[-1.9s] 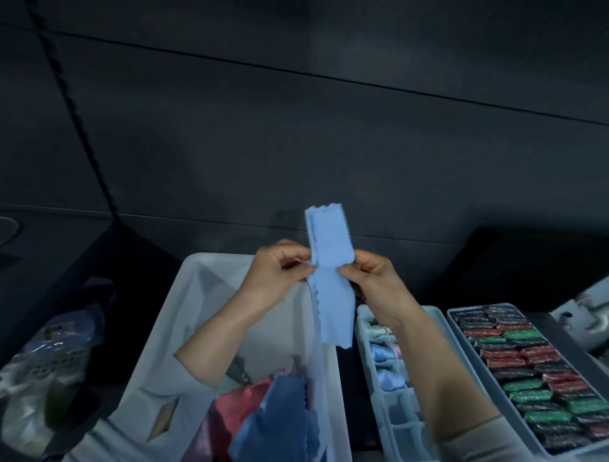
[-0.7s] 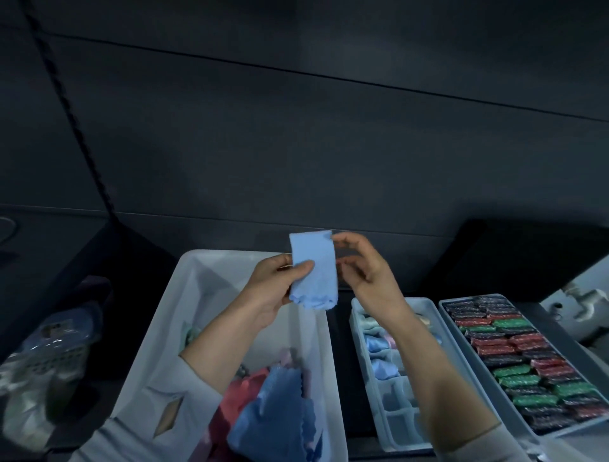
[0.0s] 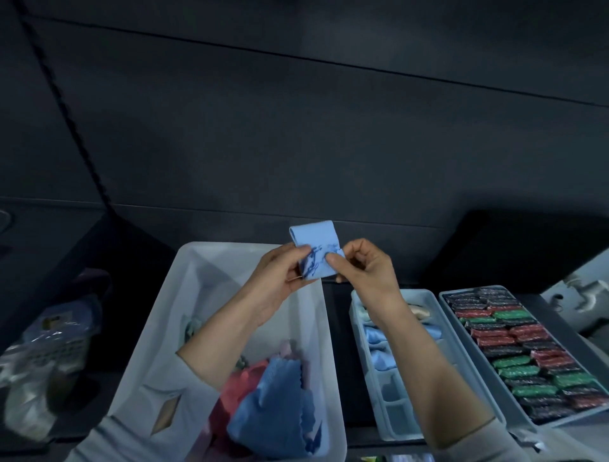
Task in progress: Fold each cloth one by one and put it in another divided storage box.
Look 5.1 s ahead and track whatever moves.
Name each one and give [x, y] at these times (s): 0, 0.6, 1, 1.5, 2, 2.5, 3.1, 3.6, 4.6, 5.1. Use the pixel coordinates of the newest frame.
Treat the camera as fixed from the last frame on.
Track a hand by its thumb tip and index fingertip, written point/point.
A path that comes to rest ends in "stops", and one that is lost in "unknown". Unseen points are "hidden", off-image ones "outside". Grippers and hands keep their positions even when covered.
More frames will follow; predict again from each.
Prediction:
light blue cloth: [317, 250] [351, 298] [413, 322] [410, 354] [406, 357] [402, 362] stops
blue cloth: [272, 412] [272, 412] [272, 412] [272, 412] [272, 412] [278, 413] [266, 281] [291, 284] [296, 296] [280, 300]
left hand: [314, 253]/[324, 247] [329, 290]/[345, 291] [397, 325]/[405, 309] [371, 362]/[381, 346] [376, 359]/[385, 344] [285, 373]/[278, 368] [241, 220]/[241, 224] [241, 220]/[242, 222] [223, 249]/[231, 241] [293, 242]/[298, 226]
right hand: [328, 256]/[340, 259] [356, 300]/[361, 298] [416, 331]/[407, 319] [413, 361]/[411, 353] [407, 360]/[399, 348] [334, 336]/[324, 327] [318, 281]/[322, 288] [344, 244]/[345, 251] [363, 249]/[358, 255] [298, 251]/[306, 245]

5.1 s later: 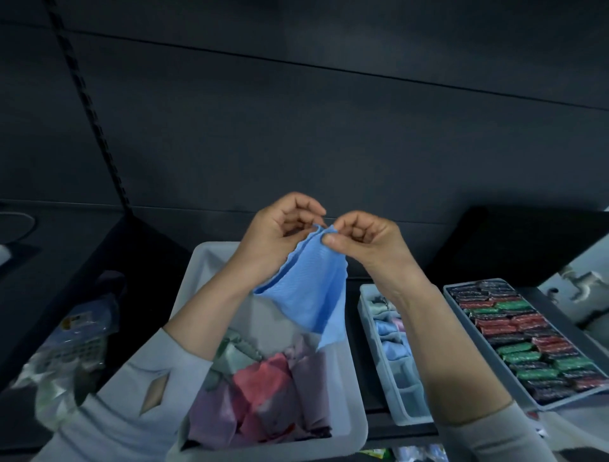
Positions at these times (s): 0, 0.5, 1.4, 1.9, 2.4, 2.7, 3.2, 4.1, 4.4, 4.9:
blue cloth: [312, 284] [320, 276] [321, 287] [317, 266] [287, 225] [301, 223] [319, 277] [336, 273] [319, 265] [307, 261]
left hand: [316, 234]/[322, 218] [298, 195]/[313, 199] [308, 220]/[289, 243] [332, 228]/[329, 225] [290, 181]/[285, 199] [300, 182]/[299, 191] [304, 261]/[308, 250] [318, 236]/[330, 247] [314, 252]/[317, 250] [307, 255]/[313, 255]
right hand: [322, 241]/[330, 235] [334, 227]/[333, 227] [354, 218]/[361, 226] [330, 207]/[323, 215] [305, 341]/[302, 328] [318, 238]/[317, 221] [323, 259]/[314, 249] [351, 245]/[343, 244] [345, 262]/[328, 242] [324, 281]/[319, 249]

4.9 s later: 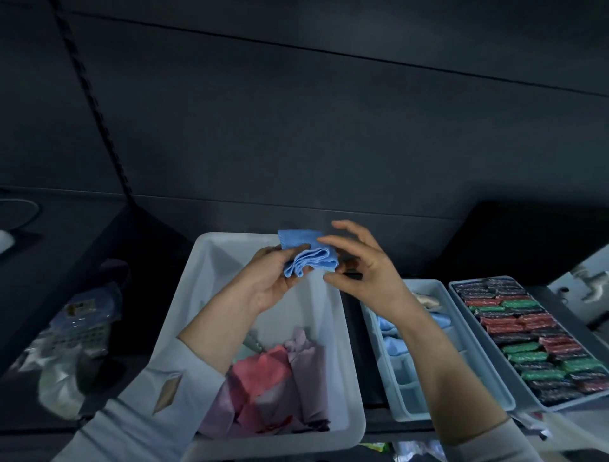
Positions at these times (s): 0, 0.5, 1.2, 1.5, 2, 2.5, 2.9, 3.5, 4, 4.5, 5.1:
blue cloth: [307, 253] [330, 248] [390, 314] [431, 323] [465, 338] [449, 340] [446, 342] [439, 340] [448, 342] [448, 342] hidden
coral pink cloth: [259, 375] [259, 375] [259, 375] [259, 375] [259, 375] [259, 375] [259, 375] [259, 375] [259, 375] [274, 334] [297, 260]
left hand: [308, 247]/[313, 248] [320, 260]/[334, 251] [361, 301]/[382, 303] [416, 324]/[420, 313] [408, 351]/[415, 337] [399, 352]/[413, 343] [402, 352]/[413, 343] [400, 347]/[410, 340] [309, 318]/[317, 305] [284, 313]/[280, 318] [282, 228]/[282, 235]
right hand: [324, 274]/[320, 242] [340, 258]/[347, 262] [394, 309]/[399, 309] [441, 312]/[424, 308] [477, 341]/[471, 333] [445, 350]/[434, 331] [452, 337]/[436, 331] [442, 335]/[437, 337] [386, 324]/[371, 314] [283, 340]/[286, 334] [322, 231]/[323, 241]

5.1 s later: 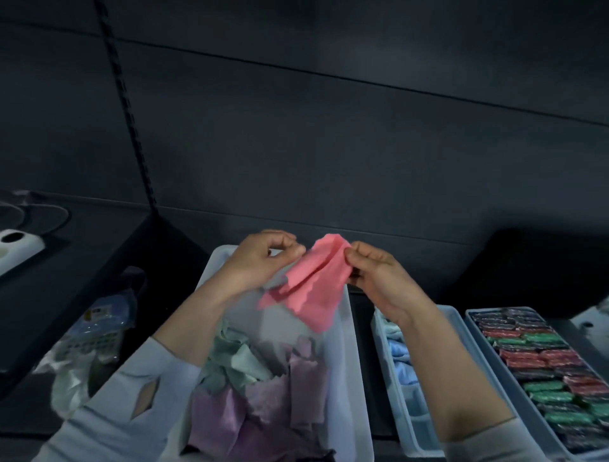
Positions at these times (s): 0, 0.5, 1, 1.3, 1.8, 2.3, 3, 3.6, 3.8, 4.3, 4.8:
coral pink cloth: [316, 281] [308, 286] [289, 299] [320, 301] [334, 252] [318, 266] [308, 292] [334, 293] [333, 288] [327, 287] [318, 279]
left hand: [302, 247]/[302, 255] [307, 246]/[310, 242] [332, 247]/[322, 238] [314, 267]/[300, 273] [280, 232]/[274, 241] [263, 213]/[264, 212] [319, 240]/[327, 229] [319, 241]/[327, 233] [309, 252]/[316, 242] [321, 236]/[310, 253] [325, 243]/[333, 239]
right hand: [342, 252]/[343, 263] [340, 259]/[335, 227] [335, 246]/[334, 239] [342, 260]/[342, 250] [382, 229]/[367, 238] [382, 230]/[382, 248] [324, 251]/[332, 242] [342, 238]/[342, 246] [340, 244]/[345, 254] [340, 244]/[356, 252] [336, 232]/[322, 245]

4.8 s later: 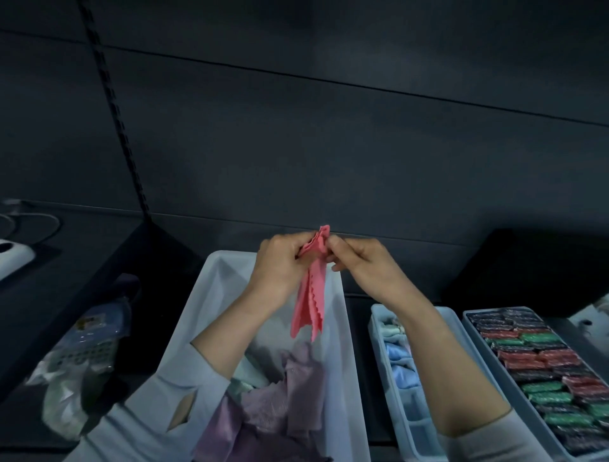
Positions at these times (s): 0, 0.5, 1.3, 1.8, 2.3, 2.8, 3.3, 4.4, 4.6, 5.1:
coral pink cloth: [312, 284] [330, 278] [373, 303] [374, 295] [409, 320] [441, 340] [446, 340] [444, 396] [452, 389] [436, 398]
left hand: [318, 248]/[326, 244] [328, 211]/[333, 217] [350, 274]/[358, 255] [372, 288]/[376, 288] [403, 339]/[397, 309] [424, 344]/[433, 330] [441, 347]/[439, 326] [450, 404]/[435, 390] [447, 396]/[444, 384] [421, 401]/[420, 377]
right hand: [328, 237]/[314, 251] [336, 283]/[327, 278] [384, 282]/[377, 290] [375, 323]/[376, 285] [415, 329]/[416, 331] [449, 353]/[450, 352] [446, 345]/[452, 344] [446, 395]/[432, 373] [452, 388]/[450, 380] [441, 410]/[428, 382]

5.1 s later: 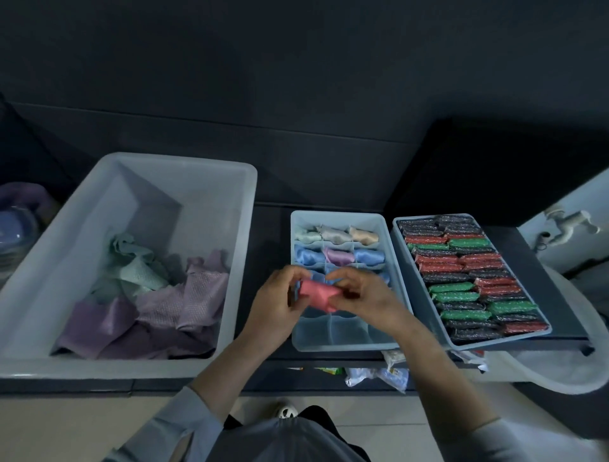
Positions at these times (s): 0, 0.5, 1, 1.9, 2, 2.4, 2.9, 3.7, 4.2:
coral pink cloth: [320, 295] [307, 303] [311, 307] [234, 296] stops
pale lilac cloth: [187, 297] [187, 297] [187, 297] [110, 229] [97, 223] [136, 172] [105, 149] [125, 182] [59, 161]
left hand: [310, 299]/[312, 277] [302, 307]/[296, 275] [290, 292]/[302, 260] [160, 174]/[165, 177] [153, 157]/[161, 158] [104, 122]/[104, 114] [148, 88]/[152, 100] [107, 119]/[117, 111] [131, 113]/[122, 100]
right hand: [330, 307]/[325, 283] [327, 299]/[320, 295] [313, 294]/[310, 289] [151, 207]/[165, 195] [145, 195]/[150, 179] [200, 127]/[216, 133] [162, 117]/[164, 93] [139, 175]/[149, 159] [139, 115]/[138, 103]

